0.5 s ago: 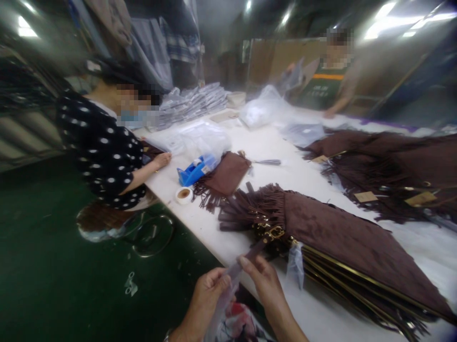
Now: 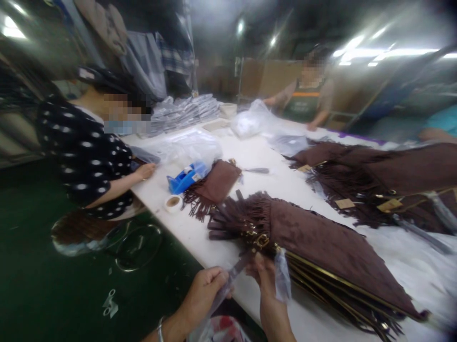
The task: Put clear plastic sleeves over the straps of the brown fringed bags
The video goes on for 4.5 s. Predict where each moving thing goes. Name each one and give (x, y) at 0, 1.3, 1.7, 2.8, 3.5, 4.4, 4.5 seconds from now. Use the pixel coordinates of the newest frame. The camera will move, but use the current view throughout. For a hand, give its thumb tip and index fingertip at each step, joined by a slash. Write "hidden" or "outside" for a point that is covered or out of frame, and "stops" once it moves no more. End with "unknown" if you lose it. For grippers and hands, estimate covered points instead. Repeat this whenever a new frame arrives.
long clear plastic sleeve: (227, 285) (240, 278) (239, 278) (247, 282) (241, 275) (238, 252) (236, 253)
left hand: (230, 272)/(233, 289) (255, 263)/(258, 247) (257, 251)/(259, 238) (262, 238)/(262, 241) (245, 289)/(247, 286) (233, 259)/(236, 264) (233, 258)/(236, 264)
right hand: (255, 255)/(250, 255) (253, 268)/(248, 271) (262, 264)/(256, 263) (261, 264)/(257, 261) (264, 259)/(256, 257) (279, 253)/(264, 235) (271, 246)/(260, 234)

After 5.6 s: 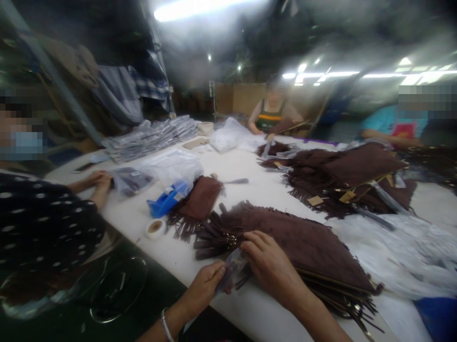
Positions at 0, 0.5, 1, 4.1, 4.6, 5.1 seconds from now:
long clear plastic sleeve: (228, 273) (234, 269) (227, 296) hidden hidden (225, 310)
left hand: (227, 265)/(233, 280) (236, 258)/(242, 272) (239, 260)/(237, 262) unknown
right hand: (251, 255)/(240, 249) (258, 266)/(244, 238) (254, 291)/(244, 276) outside outside unknown

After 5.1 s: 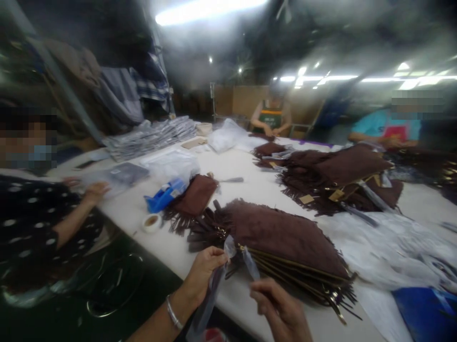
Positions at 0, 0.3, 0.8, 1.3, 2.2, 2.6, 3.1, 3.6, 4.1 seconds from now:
long clear plastic sleeve: (211, 293) (209, 290) (207, 291) (213, 285) (218, 281) (217, 285) (221, 284) (223, 289) (225, 288)
left hand: (229, 257)/(226, 258) (229, 257)/(223, 257) (223, 259)/(222, 259) (227, 261)/(221, 262) (225, 258)/(222, 263) (226, 259)/(224, 264) (224, 260)/(224, 265) (224, 269)/(228, 269) (231, 271)/(236, 267)

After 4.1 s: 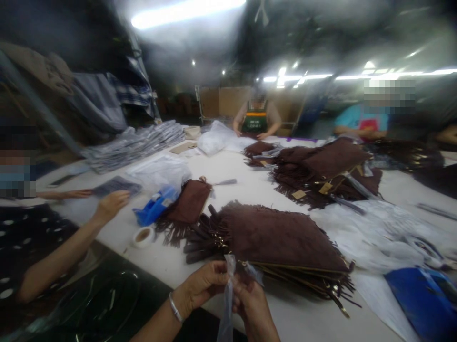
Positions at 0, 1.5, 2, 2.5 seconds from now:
brown fringed bag: (271, 237) (277, 235) outside hidden
long clear plastic sleeve: (228, 299) hidden outside hidden
right hand: (233, 276)/(231, 280) (311, 265)/(294, 252) outside (350, 248)/(338, 237)

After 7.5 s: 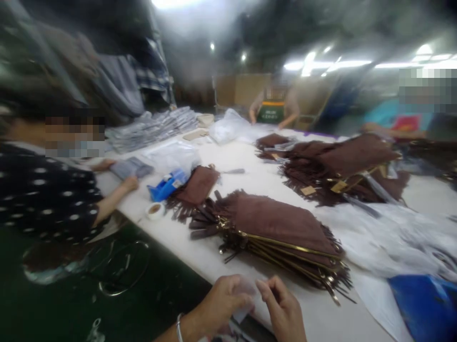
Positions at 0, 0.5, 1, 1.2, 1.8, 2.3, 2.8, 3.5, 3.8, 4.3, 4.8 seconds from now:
small clear plastic sleeve: (245, 294) (167, 272) (142, 260) (147, 257) (207, 286) (222, 294) (213, 282) (214, 271) (218, 268) (235, 263) (242, 259)
left hand: (254, 298)/(250, 300) (166, 273)/(170, 284) (143, 258)/(150, 266) (147, 254)/(151, 262) (205, 292)/(204, 293) (215, 294)/(211, 313) (219, 271)/(216, 275) (214, 262)/(217, 267) (219, 262)/(222, 267) (231, 257)/(234, 263) (237, 254)/(241, 251)
right hand: (259, 283)/(264, 298) (166, 225)/(167, 228) (145, 214)/(145, 209) (146, 222)/(151, 224) (215, 269)/(222, 281) (233, 282)/(236, 295) (246, 251)/(247, 247) (236, 246)/(236, 253) (236, 247)/(236, 247) (244, 253)/(241, 246) (251, 253)/(248, 255)

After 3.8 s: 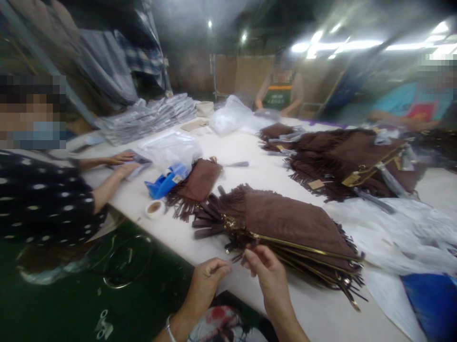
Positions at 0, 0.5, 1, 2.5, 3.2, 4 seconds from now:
small clear plastic sleeve: (228, 274) (246, 268) (254, 263) (258, 254) stops
left hand: (229, 268)/(232, 272) (242, 261)/(244, 267) (249, 259)/(252, 254) (254, 244)/(255, 247) (257, 237)/(253, 244) (258, 245)/(260, 245)
right hand: (248, 252)/(247, 250) (258, 258)/(252, 249) (265, 258)/(261, 259) (268, 242)/(264, 251) (264, 252)/(259, 248) (263, 254)/(257, 246)

